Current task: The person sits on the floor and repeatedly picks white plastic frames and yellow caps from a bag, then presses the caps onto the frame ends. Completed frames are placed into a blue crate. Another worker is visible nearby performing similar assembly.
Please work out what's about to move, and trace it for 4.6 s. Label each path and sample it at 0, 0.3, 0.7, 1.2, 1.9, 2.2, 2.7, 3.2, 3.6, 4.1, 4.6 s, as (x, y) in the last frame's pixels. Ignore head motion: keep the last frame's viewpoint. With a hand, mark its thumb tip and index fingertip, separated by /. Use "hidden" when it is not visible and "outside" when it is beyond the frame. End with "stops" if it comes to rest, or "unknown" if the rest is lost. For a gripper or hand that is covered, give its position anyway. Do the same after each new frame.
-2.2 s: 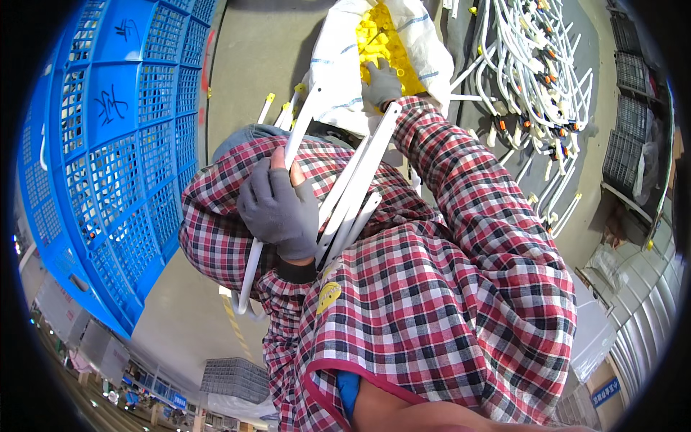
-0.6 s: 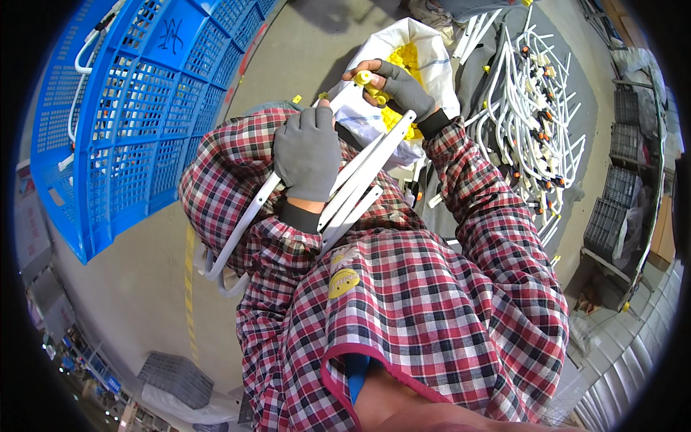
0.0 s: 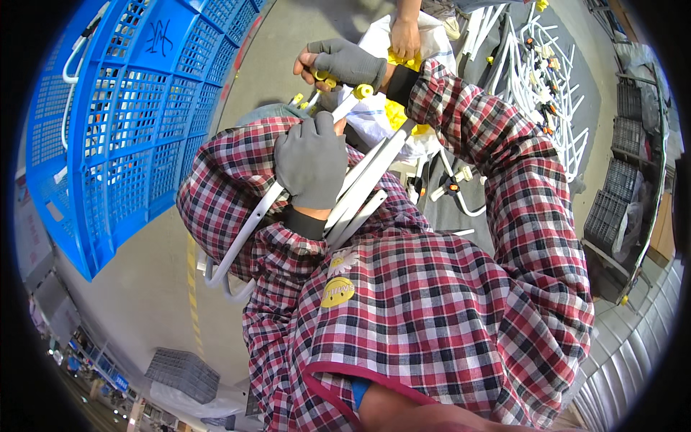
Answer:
bunch of white tube frames: (343, 186) (343, 185) (343, 180) (325, 194) (340, 200) (338, 200) (294, 159) (283, 143) (284, 141) (300, 148) (307, 145)
yellow plastic cap: (364, 92) (362, 99) (358, 99) (311, 71) (321, 70) (326, 71) (334, 66) stops
yellow plastic cap: hidden hidden (370, 72) (346, 89) (350, 100) (352, 112) (343, 107) (340, 88) stops
yellow plastic cap: hidden hidden hidden hidden hidden hidden (379, 66) (360, 48) (360, 61) (384, 87) (390, 93)
left hand: (341, 123)/(324, 127) (340, 129)/(327, 123) (336, 179)/(334, 150) (311, 127)/(307, 121) (339, 126)/(324, 129) (334, 129)/(322, 131) (328, 181)/(324, 167) (311, 139)/(301, 118) (318, 139)/(309, 127) (346, 141)/(336, 145) (359, 148)/(344, 142)
right hand: (300, 58)/(296, 74) (295, 57)/(291, 75) (376, 61)/(359, 65) (338, 93)/(330, 84) (316, 101)/(314, 104) (302, 110)/(304, 116) (386, 65)/(370, 66) (367, 49)/(352, 40) (364, 60)/(345, 57) (334, 73)/(334, 100) (413, 72)/(407, 73)

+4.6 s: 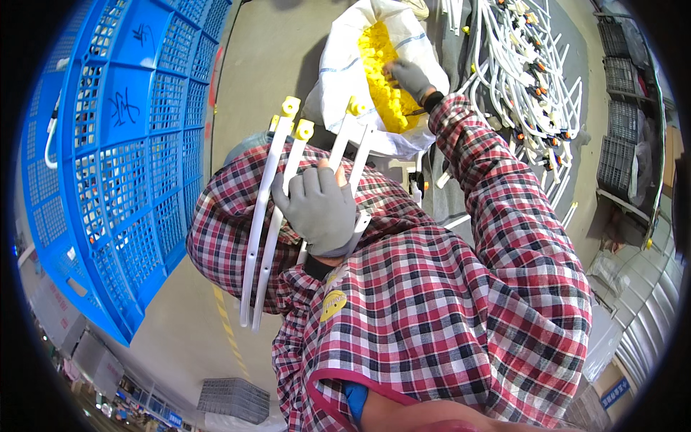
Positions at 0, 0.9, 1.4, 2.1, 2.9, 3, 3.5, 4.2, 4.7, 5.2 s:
bunch of white tube frames: (289, 178) (291, 184) (278, 176) (279, 183) (283, 176) (286, 181) (289, 183) (301, 193) (285, 191) (290, 195)
yellow plastic cap: (356, 106) (325, 94) (306, 77) (303, 80) (317, 80) (320, 86) (331, 95) (332, 103) (321, 90) (330, 84)
yellow plastic cap: hidden hidden hidden hidden hidden hidden hidden (378, 97) (359, 131) (355, 133)
left hand: (338, 169)/(324, 166) (330, 201)/(315, 183) (321, 158)/(314, 150) (320, 155)/(314, 138) (333, 151)/(324, 152) (337, 155)/(327, 160) (342, 167)/(335, 164) (343, 218)/(333, 212) (337, 190)/(324, 176) (336, 171)/(332, 165)
right hand: (386, 66)/(381, 69) (377, 80)/(371, 83) (365, 75)/(365, 77) (336, 81)/(327, 82) (321, 72)/(312, 89) (313, 97)/(310, 114) (315, 105)/(312, 118) (373, 102)/(370, 94) (362, 136)/(344, 133) (342, 115)/(362, 140)

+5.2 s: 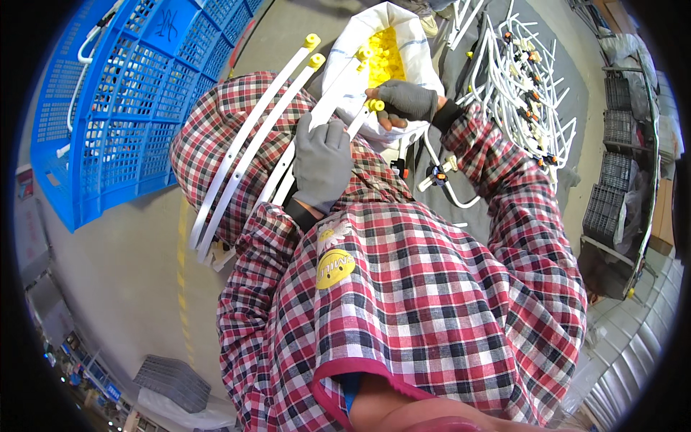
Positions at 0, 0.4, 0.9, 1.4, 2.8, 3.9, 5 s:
bunch of white tube frames: (289, 157) (295, 160) (300, 166) (305, 146) (289, 159) (282, 148) (282, 133)
yellow plastic cap: (363, 54) (378, 59) (385, 70) (364, 69) hidden hidden hidden
yellow plastic cap: (375, 106) (383, 108) (387, 120) (401, 112) hidden (375, 129) (375, 129)
thin metal screwdriver: hidden hidden hidden hidden (408, 117) hidden (420, 76)
left hand: (345, 143)/(342, 135) (354, 146)/(351, 141) (357, 146)/(351, 138) (354, 156)/(350, 154) (357, 140)/(349, 129) (355, 145)/(346, 133) (357, 110)/(343, 83)
right hand: (364, 89)/(377, 120) (349, 103)/(339, 112) (337, 124)/(326, 120) (403, 114)/(404, 109) (497, 96)/(464, 129) (438, 119)/(403, 149) (499, 71)/(479, 101)

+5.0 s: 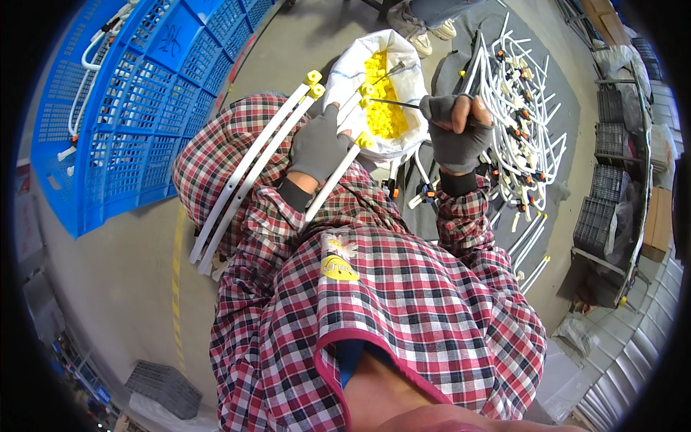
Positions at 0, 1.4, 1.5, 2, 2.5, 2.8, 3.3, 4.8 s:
bunch of white tube frames: (275, 151) (283, 166) (283, 167) (282, 162) (279, 163) (287, 177) (274, 236) (310, 196)
yellow plastic cap: (313, 78) (313, 78) (313, 78) (313, 78) (313, 78) (281, 132) (244, 214) (337, 93)
yellow plastic cap: (316, 92) (316, 92) (316, 92) (316, 92) (316, 92) (294, 139) (266, 210) hidden
thin metal screwdriver: (404, 104) (398, 124) (433, 147) (412, 111) (385, 102) (404, 119) (397, 114) (394, 113)
left hand: (346, 132)/(334, 105) (360, 148)/(346, 139) (358, 145)/(345, 134) (354, 134)/(343, 132) (354, 133)/(343, 133) (365, 146)/(358, 139) (243, 218)/(213, 209) (332, 126)/(320, 118)
right hand: (480, 99)/(459, 128) (454, 112)/(439, 146) (486, 164)/(468, 181) (493, 108)/(471, 135) (451, 91)/(424, 115) (466, 117)/(450, 146) (456, 102)/(441, 130) (483, 107)/(454, 136)

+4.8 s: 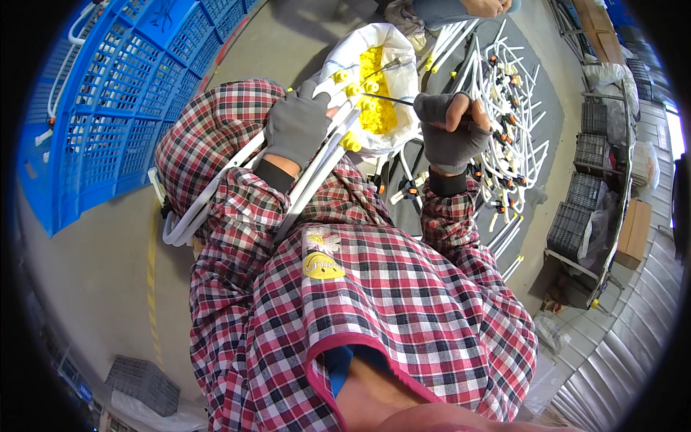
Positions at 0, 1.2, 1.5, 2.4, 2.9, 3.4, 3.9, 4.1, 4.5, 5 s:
bunch of white tube frames: (302, 178) (308, 184) (313, 175) (307, 168) (312, 169) (313, 176) (312, 171) (312, 181) (290, 188) (285, 171)
thin metal screwdriver: (397, 100) (358, 79) (373, 89) (381, 60) (381, 70) (369, 61) (359, 69) (380, 84) (376, 116) (399, 99)
left hand: (330, 110)/(318, 102) (320, 118)/(323, 103) (330, 121)/(336, 104) (343, 103)/(321, 77) (339, 107)/(320, 91) (344, 112)/(317, 97) (343, 115)/(320, 100) (351, 121)/(331, 108) (346, 139)/(327, 116) (312, 100)/(299, 82)
right hand: (482, 103)/(453, 127) (436, 72)/(398, 101) (435, 78)/(418, 117) (471, 49)/(444, 84) (481, 66)/(449, 97) (449, 31)/(422, 70) (428, 51)/(404, 86) (442, 73)/(418, 111) (433, 121)/(402, 154) (417, 90)/(403, 97)

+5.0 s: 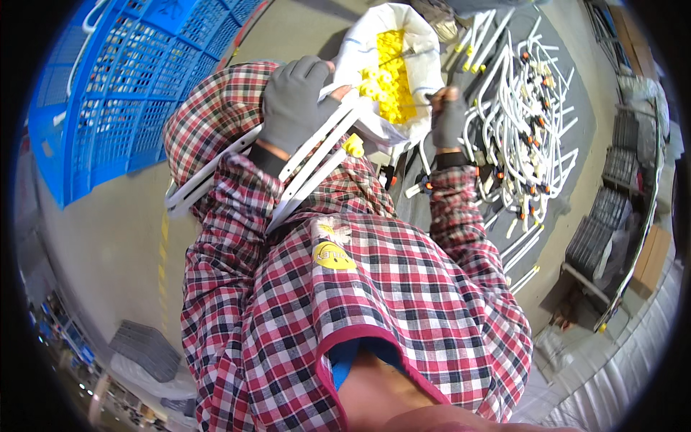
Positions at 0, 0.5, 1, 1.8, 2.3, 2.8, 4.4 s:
bunch of white tube frames: (308, 162) (302, 155) (255, 188) (216, 217) (197, 359) (106, 408) hidden
left hand: (343, 89)/(330, 69) (207, 240)/(216, 237) (187, 226)/(204, 205) (201, 269)/(202, 255) (256, 424)/(243, 409) outside (185, 108)/(192, 103)
right hand: (452, 90)/(437, 95) (341, 68)/(327, 43) (325, 165)/(292, 144) (285, 205)/(258, 187) (228, 334)/(207, 349) (96, 340)/(83, 379) (411, 224)/(411, 223)

